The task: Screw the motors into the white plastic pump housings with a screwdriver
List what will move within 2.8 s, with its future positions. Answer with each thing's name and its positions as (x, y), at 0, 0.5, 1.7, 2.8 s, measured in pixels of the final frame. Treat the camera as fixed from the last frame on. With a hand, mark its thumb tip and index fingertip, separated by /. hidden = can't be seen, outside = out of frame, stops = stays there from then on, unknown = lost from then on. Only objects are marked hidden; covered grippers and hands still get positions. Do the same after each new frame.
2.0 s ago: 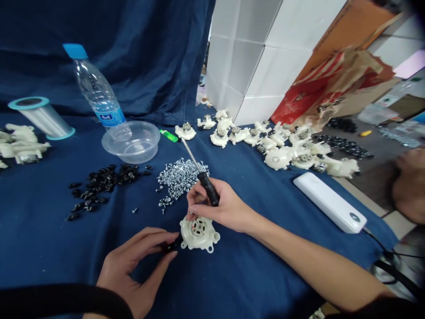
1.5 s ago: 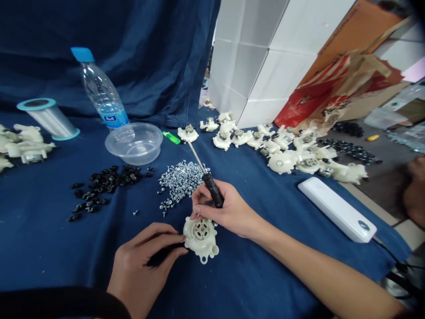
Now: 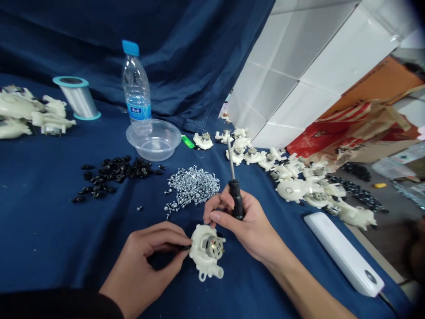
black-handled screwdriver: (234, 186) (231, 193) (212, 208) (259, 226)
left hand: (189, 246)/(201, 245) (192, 249)/(203, 245) (192, 252)/(199, 256) (186, 247)/(189, 246)
right hand: (208, 213)/(231, 210) (203, 242)/(231, 218) (189, 268)/(215, 233) (261, 237)/(273, 239)

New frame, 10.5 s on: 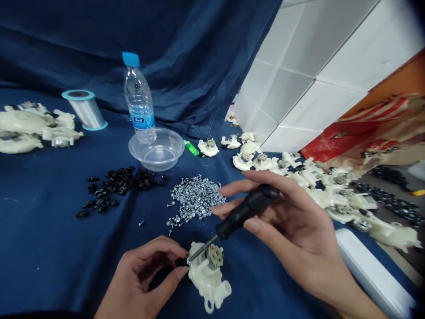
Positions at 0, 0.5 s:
right hand: (244, 217)/(248, 177) (230, 221)/(247, 178)

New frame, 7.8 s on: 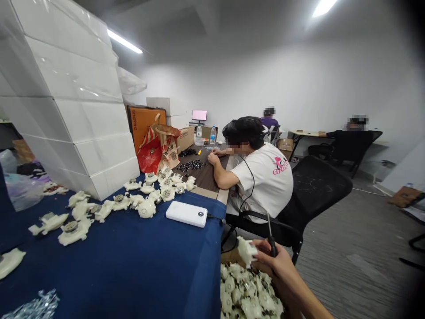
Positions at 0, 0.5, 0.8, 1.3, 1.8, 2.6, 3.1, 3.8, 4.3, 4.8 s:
black-handled screwdriver: (272, 238) (224, 260) (166, 287) outside outside outside outside outside outside outside

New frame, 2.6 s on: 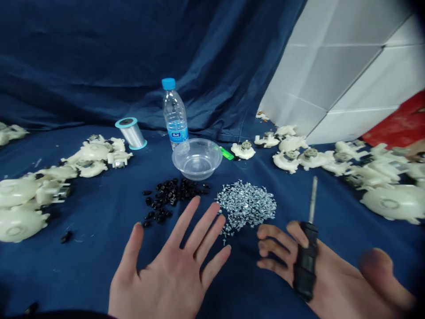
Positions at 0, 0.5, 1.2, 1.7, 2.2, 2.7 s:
black-handled screwdriver: (309, 237) (325, 236) (319, 244) (321, 248) (321, 251) (319, 255)
right hand: (358, 244)/(289, 230) outside/(293, 205) outside/(294, 218) outside/(295, 224) (410, 245)/(299, 229) (418, 263)/(291, 230)

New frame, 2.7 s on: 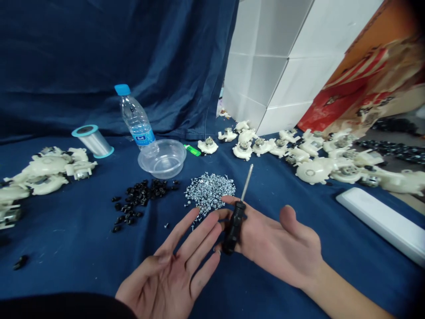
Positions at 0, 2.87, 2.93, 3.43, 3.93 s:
black-handled screwdriver: (239, 210) (243, 226) (244, 226) (238, 229) (249, 218)
left hand: (171, 247)/(198, 209) (188, 263)/(202, 219) (190, 264)/(203, 220) unknown
right hand: (283, 198)/(225, 198) (218, 310)/(224, 232) (219, 311)/(224, 234) outside/(216, 241) (228, 295)/(230, 230)

